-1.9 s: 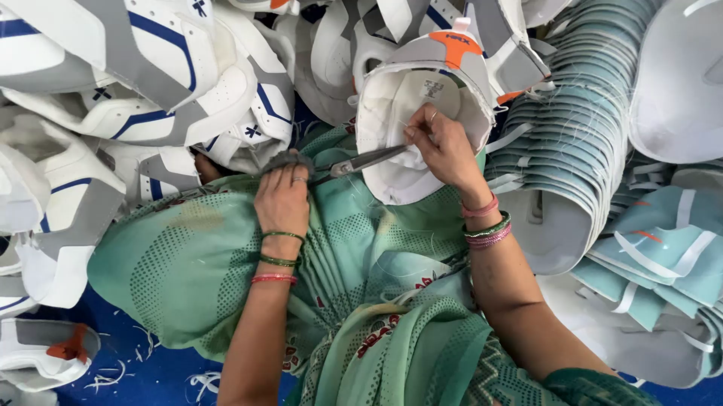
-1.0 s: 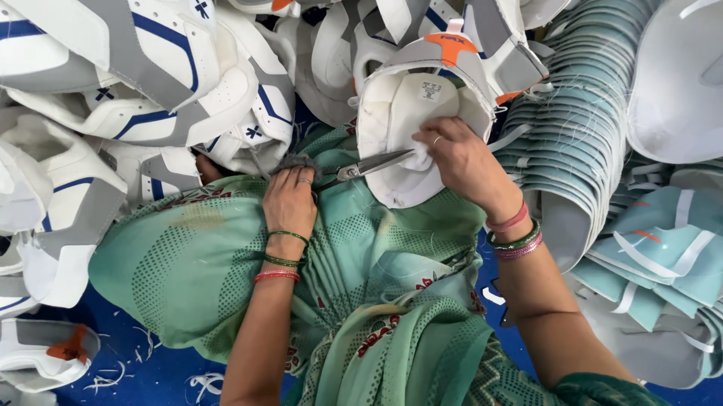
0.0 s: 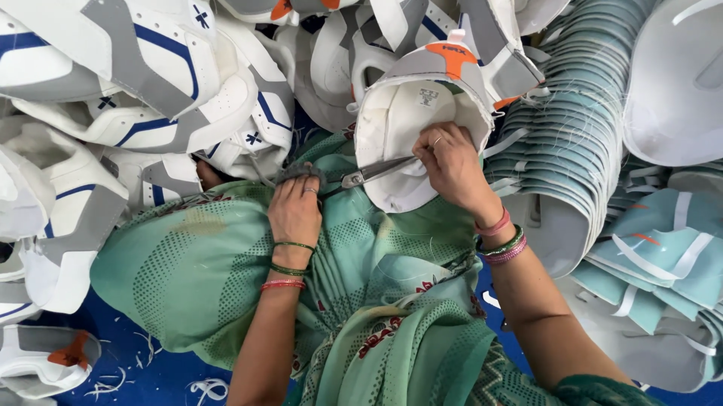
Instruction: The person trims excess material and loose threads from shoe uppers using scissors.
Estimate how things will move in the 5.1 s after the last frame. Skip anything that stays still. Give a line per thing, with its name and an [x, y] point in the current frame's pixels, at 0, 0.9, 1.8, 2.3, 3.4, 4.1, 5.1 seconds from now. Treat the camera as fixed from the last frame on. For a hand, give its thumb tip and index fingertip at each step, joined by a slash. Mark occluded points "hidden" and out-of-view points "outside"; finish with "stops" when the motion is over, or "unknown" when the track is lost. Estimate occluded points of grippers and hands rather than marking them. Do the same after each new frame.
large metal scissors: [354, 179] [194, 73] [174, 175] [285, 214] [166, 155] [241, 220] [305, 216]
white and grey shoe upper with orange heel: [420, 126] [358, 81] [376, 31] [418, 52] [344, 143] [351, 176] [383, 174]
left hand: [311, 194]/[315, 177] [296, 117]/[273, 118] [253, 186]/[221, 157] [304, 233]/[296, 208] [266, 192]/[256, 168] [204, 240]/[184, 225] [253, 267]/[241, 228]
right hand: [418, 150]/[423, 149] [516, 154]/[533, 115] [452, 78]/[420, 50] [510, 75]/[462, 37] [458, 119]/[411, 110] [394, 170]/[388, 141] [407, 140]/[394, 134]

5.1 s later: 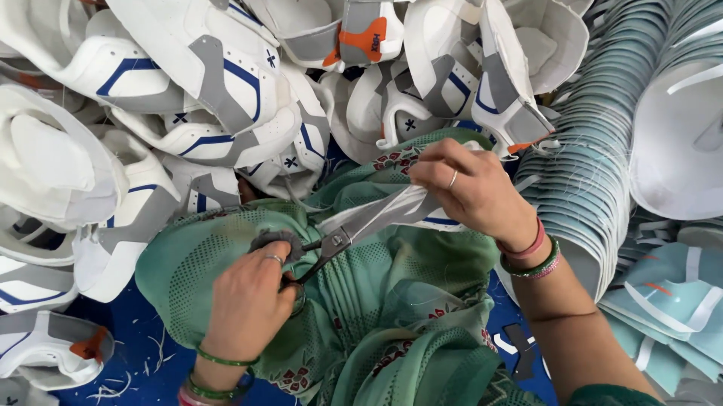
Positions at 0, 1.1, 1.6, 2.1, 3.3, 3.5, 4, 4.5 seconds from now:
large metal scissors: [336, 240] [322, 275] [249, 257] [97, 287] [438, 137] [481, 213] [517, 187] [455, 149]
white and grey shoe upper with orange heel: [407, 203] [400, 240] [353, 223] hidden hidden hidden hidden hidden
white and grey shoe upper with blue stripes: [508, 81] [508, 81] [508, 81] [542, 80] [644, 207] [718, 167] outside [705, 226]
left hand: [286, 283]/[282, 245] [292, 326]/[283, 312] [294, 274]/[275, 248] [206, 252]/[198, 227] [430, 215]/[432, 191] [443, 283]/[478, 270] [504, 241]/[514, 229] [474, 180]/[476, 164]
right hand: [426, 178]/[417, 171] [407, 216]/[394, 213] [480, 113]/[489, 85] [555, 123]/[579, 105] [721, 264]/outside outside outside outside

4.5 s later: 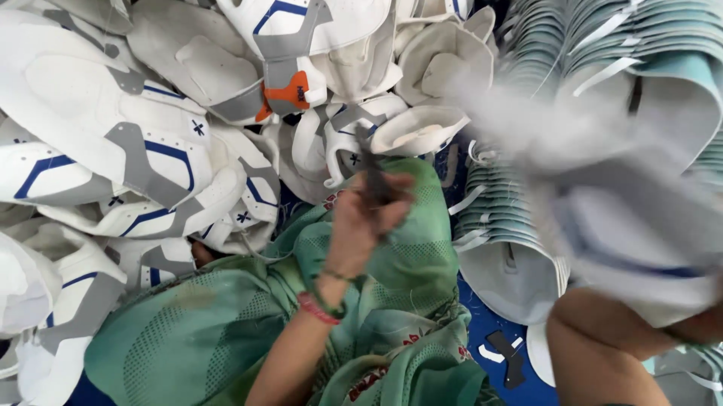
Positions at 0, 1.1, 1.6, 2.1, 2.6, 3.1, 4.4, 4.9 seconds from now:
large metal scissors: [373, 175] [334, 203] [343, 227] [348, 222] [360, 220] [314, 214] [341, 222] [343, 219]
white and grey shoe upper with blue stripes: [604, 203] [414, 103] stops
white and grey shoe upper with orange heel: [418, 130] [396, 178] [395, 179] [397, 179] [394, 182] [395, 178] [420, 173] [416, 172]
left hand: [393, 201]/[398, 184] [346, 242]/[339, 232] [309, 251]/[308, 229] [313, 248]/[315, 229] [323, 235]/[326, 221] [319, 250]/[314, 240] [308, 246]/[305, 222] [307, 233]/[307, 221]
right hand: [682, 266]/[655, 229] [419, 204]/[417, 189] [418, 194]/[419, 191] [460, 176]/[461, 174] [425, 189]/[428, 190] [381, 200]/[387, 171] [406, 188]/[405, 187] [411, 183]/[410, 186]

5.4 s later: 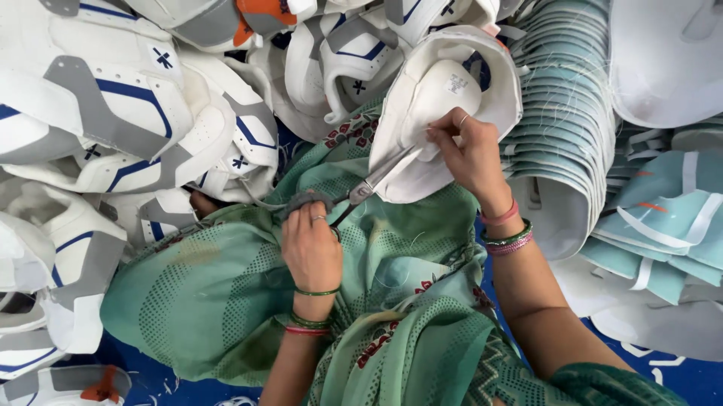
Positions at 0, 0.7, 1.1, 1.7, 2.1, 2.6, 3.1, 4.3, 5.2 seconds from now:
large metal scissors: [360, 193] [319, 161] [352, 79] [124, 170] [139, 195] [233, 195] [369, 251] [303, 216] [331, 245]
white and grey shoe upper with orange heel: [444, 113] [454, 112] [450, 124] [311, 64] [319, 123] [419, 88] [444, 79] [411, 82] [443, 44]
left hand: [322, 226]/[319, 200] [323, 198]/[310, 181] [398, 118]/[381, 115] [253, 161]/[228, 168] [245, 202]/[234, 186] [311, 216]/[279, 194] [364, 294]/[350, 245] [325, 258]/[320, 239] [326, 271]/[319, 251]
right hand: [434, 134]/[435, 132] [420, 143]/[427, 127] [460, 234]/[465, 229] [353, 198]/[325, 175] [430, 169]/[390, 124] [491, 115]/[421, 157] [524, 101]/[453, 139] [475, 101]/[431, 75] [500, 90]/[465, 48]

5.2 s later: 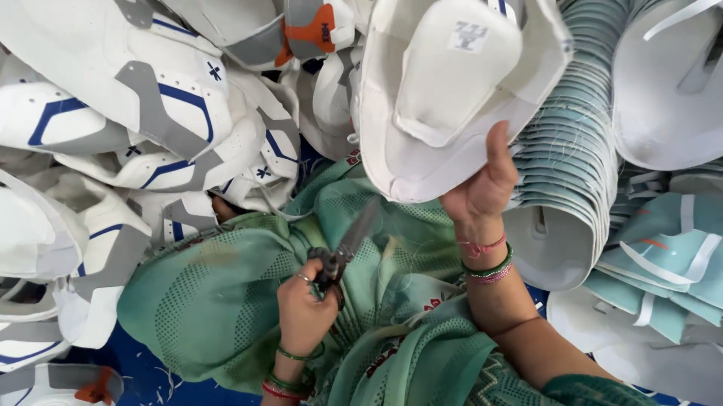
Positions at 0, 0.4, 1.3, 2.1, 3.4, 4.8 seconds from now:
large metal scissors: [340, 257] [348, 237] [331, 243] [280, 246] [328, 212] [385, 203]
white and grey shoe upper with blue stripes: [448, 21] [448, 21] [448, 21] [448, 21] [449, 167] [435, 141]
white and grey shoe upper with orange heel: [458, 85] [440, 102] [392, 154] [387, 197] hidden hidden
left hand: [332, 282]/[329, 261] [361, 284]/[362, 263] [342, 289]/[342, 272] [308, 271]/[294, 262] [375, 266]/[353, 225] [347, 224]/[351, 205]
right hand: [505, 125]/[475, 90] [452, 151]/[462, 116] [430, 158]/[423, 144] [435, 177]/[413, 153] [511, 209]/[490, 186] [456, 170]/[460, 170]

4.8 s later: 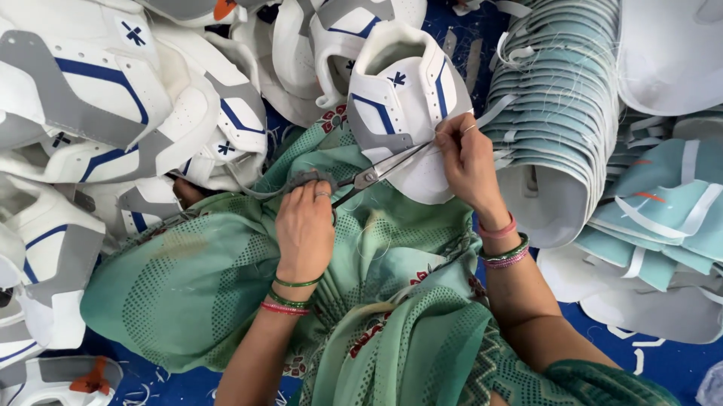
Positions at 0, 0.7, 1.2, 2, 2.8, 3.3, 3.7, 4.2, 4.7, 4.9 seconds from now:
large metal scissors: [365, 178] [337, 186] [352, 181] [360, 183] [319, 181] [346, 176] [342, 121] [339, 152] [337, 156] [338, 174]
white and grey shoe upper with blue stripes: [409, 111] [408, 106] [407, 110] [407, 111] [398, 116] [469, 96] [426, 90] stops
left hand: [324, 205]/[327, 184] [310, 227]/[302, 203] [310, 209]/[312, 189] [321, 211]/[320, 194] [317, 218]/[303, 201] [401, 214]/[367, 177] [369, 160]/[354, 148] [308, 185]/[296, 155] [296, 179]/[296, 166] [304, 209]/[297, 182]
right hand: [443, 134]/[447, 134] [409, 150]/[403, 146] [429, 124]/[432, 126] [426, 127]/[430, 130] [427, 108]/[432, 87] [514, 93]/[499, 60] [518, 94]/[526, 86] [415, 106]/[417, 105] [415, 103]/[417, 107] [416, 98]/[416, 102]

